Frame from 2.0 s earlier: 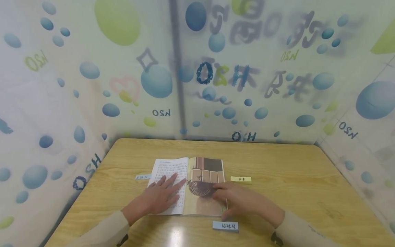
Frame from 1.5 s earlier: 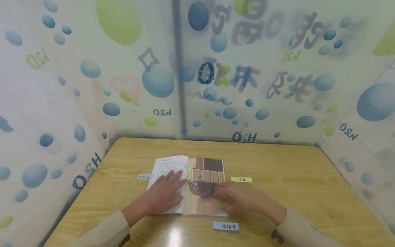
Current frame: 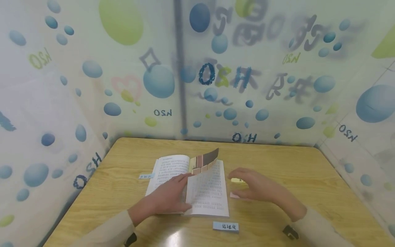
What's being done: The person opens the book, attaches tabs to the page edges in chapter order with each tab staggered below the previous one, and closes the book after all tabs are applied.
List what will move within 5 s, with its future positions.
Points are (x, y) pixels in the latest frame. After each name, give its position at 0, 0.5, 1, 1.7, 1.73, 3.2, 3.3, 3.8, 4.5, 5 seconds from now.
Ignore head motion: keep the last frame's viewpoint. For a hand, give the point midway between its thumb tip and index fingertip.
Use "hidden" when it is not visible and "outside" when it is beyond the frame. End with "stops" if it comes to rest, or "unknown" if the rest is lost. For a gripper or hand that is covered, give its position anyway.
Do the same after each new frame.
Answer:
left hand: (190, 190) (178, 172) (172, 170) (172, 173) (172, 174) (187, 191) (187, 191) (195, 198) (197, 198) (181, 188)
right hand: (226, 186) (225, 191) (221, 201) (217, 206) (217, 207) (216, 204) (216, 204) (215, 202) (219, 189) (224, 190)

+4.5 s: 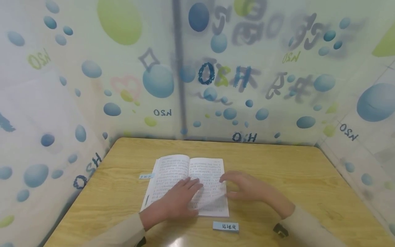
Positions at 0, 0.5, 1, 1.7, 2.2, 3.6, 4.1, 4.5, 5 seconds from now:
left hand: (197, 198) (181, 188) (173, 178) (159, 176) (171, 179) (187, 188) (188, 190) (188, 191) unknown
right hand: (219, 188) (224, 190) (222, 196) (218, 203) (213, 207) (215, 210) (215, 209) (216, 205) (230, 184)

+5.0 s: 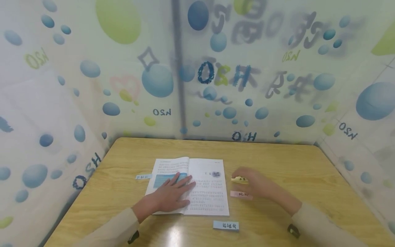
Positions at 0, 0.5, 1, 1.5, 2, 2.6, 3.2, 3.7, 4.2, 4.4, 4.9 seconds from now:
yellow sticky tab pad: (241, 179) (241, 179) (243, 179) (243, 181) (244, 178) (233, 183) (221, 184) (215, 188) (213, 188) stops
right hand: (230, 184) (237, 180) (240, 182) (241, 182) (242, 180) (230, 185) (218, 186) (213, 191) stops

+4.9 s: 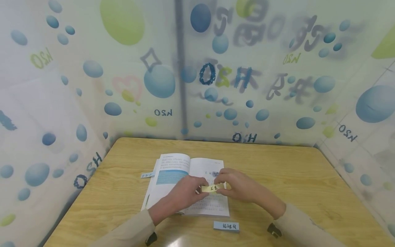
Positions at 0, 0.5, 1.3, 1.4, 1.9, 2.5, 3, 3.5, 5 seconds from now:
yellow sticky tab pad: (212, 189) (212, 191) (213, 192) (213, 192) (212, 191) (211, 191) (211, 191) (209, 191) (239, 200)
single yellow sticky tab: hidden (210, 189) (212, 187) (212, 187) (210, 187) (210, 187) (210, 187) (210, 185) (238, 175)
left hand: (205, 192) (205, 192) (205, 191) (204, 191) (204, 192) (204, 191) (203, 190) (202, 190) (233, 200)
right hand: (212, 190) (214, 190) (216, 187) (216, 187) (215, 187) (215, 188) (214, 188) (215, 184) (239, 176)

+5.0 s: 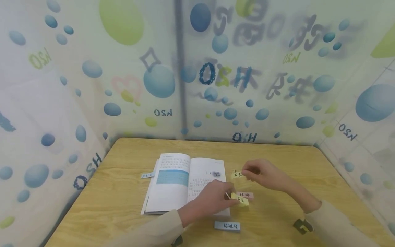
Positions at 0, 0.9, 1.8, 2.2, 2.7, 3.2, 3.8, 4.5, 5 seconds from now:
yellow sticky tab pad: (239, 200) (246, 210) (243, 215) stops
single yellow sticky tab: (238, 174) (243, 174) (236, 181) (234, 180) (234, 176) (233, 175) (233, 175) (230, 177) (230, 178)
left hand: (234, 200) (238, 213) (221, 205) (206, 202) (198, 201) stops
right hand: (239, 176) (248, 176) (240, 181) (237, 182) (237, 176) (237, 175) (235, 175) stops

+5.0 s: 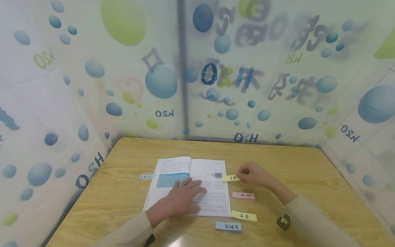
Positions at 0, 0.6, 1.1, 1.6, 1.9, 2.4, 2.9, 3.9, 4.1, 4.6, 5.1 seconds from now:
left hand: (199, 201) (200, 200) (206, 193) (217, 186) (219, 183) (219, 182) (218, 183) (212, 191) (205, 194) (199, 197) (195, 199)
right hand: (235, 178) (236, 182) (237, 183) (236, 184) (235, 184) (235, 184) (236, 185) (250, 187) (249, 188) (241, 186) (223, 196)

